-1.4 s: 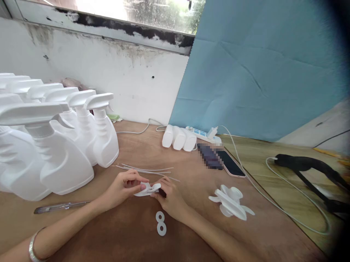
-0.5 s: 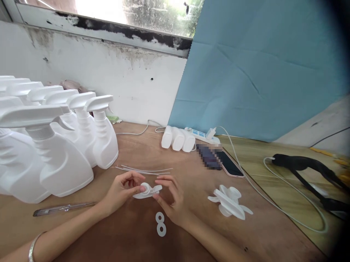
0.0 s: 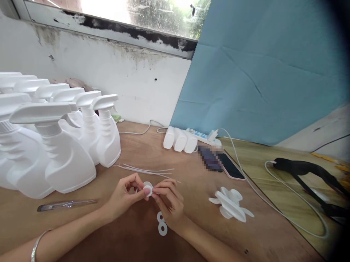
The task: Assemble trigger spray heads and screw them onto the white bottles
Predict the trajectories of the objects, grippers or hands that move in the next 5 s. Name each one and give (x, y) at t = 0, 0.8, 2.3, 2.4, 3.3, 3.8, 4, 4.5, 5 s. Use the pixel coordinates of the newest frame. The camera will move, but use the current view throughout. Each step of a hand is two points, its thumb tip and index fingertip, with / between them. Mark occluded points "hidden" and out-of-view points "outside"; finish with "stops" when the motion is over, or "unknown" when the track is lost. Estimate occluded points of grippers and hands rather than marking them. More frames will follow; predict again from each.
white trigger spray head: (230, 207) (230, 207) (204, 181) (202, 179) (196, 170) stops
white trigger spray head: (236, 199) (236, 199) (236, 199) (236, 199) (236, 200) (239, 204) (240, 206) (231, 180) (201, 165)
left hand: (150, 189)/(141, 191) (151, 191)/(140, 192) (145, 181)/(142, 182) stops
right hand: (156, 193)/(153, 193) (156, 194)/(152, 196) (209, 180)/(208, 180) (206, 177)/(206, 177) (231, 200)/(239, 194) unknown

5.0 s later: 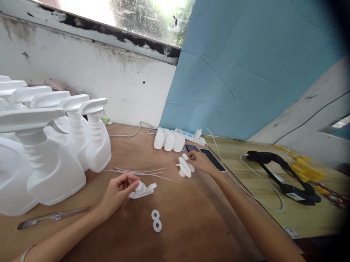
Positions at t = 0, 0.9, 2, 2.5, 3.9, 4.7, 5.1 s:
white trigger spray head: (142, 191) (143, 190) (145, 193) (144, 193) (145, 193) (147, 196) (148, 195)
left hand: (140, 181)/(138, 183) (142, 182)/(140, 181) (144, 199)/(145, 197) (142, 198)/(143, 200) (142, 201)/(144, 195) (142, 199)/(146, 194) (142, 200)/(147, 194)
right hand: (188, 160)/(189, 158) (146, 195)/(144, 188) (145, 200)/(141, 196) (147, 196)/(143, 199) (146, 199)/(145, 192) (161, 176)/(154, 171) (164, 177)/(155, 173)

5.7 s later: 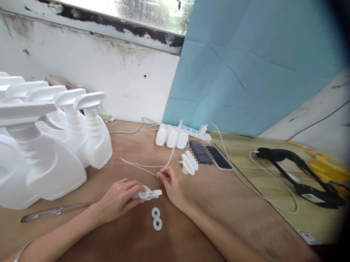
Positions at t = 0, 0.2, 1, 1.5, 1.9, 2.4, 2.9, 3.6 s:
white trigger spray head: (148, 194) (147, 192) (142, 193) stops
thin translucent dip tube: (171, 156) (180, 147) (187, 168) (159, 151) (129, 188) (149, 161) (127, 167) (134, 171)
left hand: (143, 199)/(146, 192) (142, 197)/(144, 191) (142, 198)/(143, 190) (142, 198)/(142, 191) (143, 198)/(140, 194) (144, 199)/(139, 196) (144, 197)/(138, 196) (144, 198)/(141, 194)
right hand: (160, 173)/(161, 174) (156, 174)/(159, 176) (147, 184)/(147, 187) (144, 184)/(146, 189) (142, 188)/(144, 192) stops

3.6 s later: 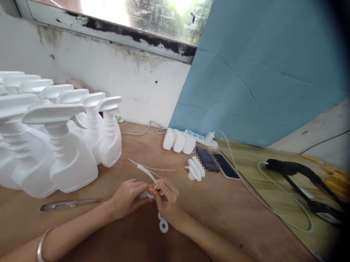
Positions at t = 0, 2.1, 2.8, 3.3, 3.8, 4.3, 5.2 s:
white trigger spray head: (149, 194) (154, 192) (134, 174) (128, 167) stops
white plastic bottle: (168, 139) (205, 76) (180, 160) (177, 163) stops
thin translucent dip tube: (147, 172) (160, 175) hidden hidden hidden hidden hidden
left hand: (152, 199)/(150, 195) (151, 200)/(150, 193) (144, 174)/(141, 170) (138, 165)/(137, 161) stops

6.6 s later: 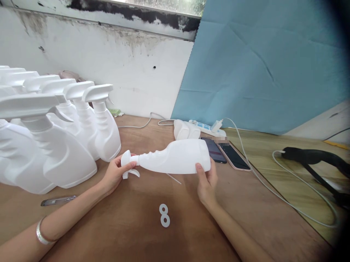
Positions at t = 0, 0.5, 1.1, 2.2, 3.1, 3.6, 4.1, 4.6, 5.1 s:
white trigger spray head: (127, 163) (126, 165) (128, 170) (163, 127) (165, 128) (135, 114) (123, 99) stops
white trigger spray head: (202, 167) (202, 167) (202, 167) (202, 167) (202, 167) (202, 167) (202, 167) (202, 167) (195, 158)
white plastic bottle: (178, 158) (177, 159) (181, 161) (160, 181) (159, 177) (138, 160) (126, 140) stops
white ring washer: (164, 210) (164, 210) (164, 210) (164, 210) (164, 210) (164, 210) (164, 210) (160, 211) (157, 213)
left hand: (137, 162)/(137, 156) (138, 162)/(139, 161) (140, 163)/(142, 169) (176, 141)/(178, 116) (176, 147)/(169, 137) (150, 136)/(137, 115) (150, 190)/(158, 184) (165, 238)/(179, 220) (162, 231)/(165, 220)
right hand: (198, 164)/(202, 153) (197, 165)/(203, 154) (202, 166)/(207, 157) (162, 203)/(166, 178) (157, 194)/(162, 170) (135, 180)/(142, 157) (118, 156)/(133, 143) (150, 166)/(148, 155) (190, 164)/(188, 154)

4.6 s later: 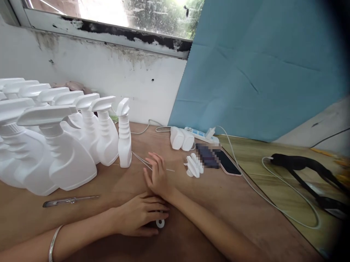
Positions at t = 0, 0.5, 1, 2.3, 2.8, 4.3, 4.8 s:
white trigger spray head: (192, 167) (188, 162) (184, 162) (151, 185) (151, 185) (152, 187) (152, 188)
white ring washer: (160, 223) (156, 222) (153, 215) (149, 185) (153, 184) (152, 187) (151, 187)
white ring washer: (156, 213) (152, 215) hidden (149, 206) stops
left hand: (159, 237)/(172, 220) (156, 230)/(159, 220) (155, 217)/(155, 215) (149, 183)/(144, 182) (151, 190)/(149, 183) (150, 193)/(152, 188) (147, 193)/(152, 188)
right hand: (147, 169)/(146, 159) (184, 169)/(183, 159) (188, 172)/(180, 162) (152, 196)/(151, 186) (154, 194)/(153, 182) (154, 194)/(155, 180) (164, 185)/(160, 175)

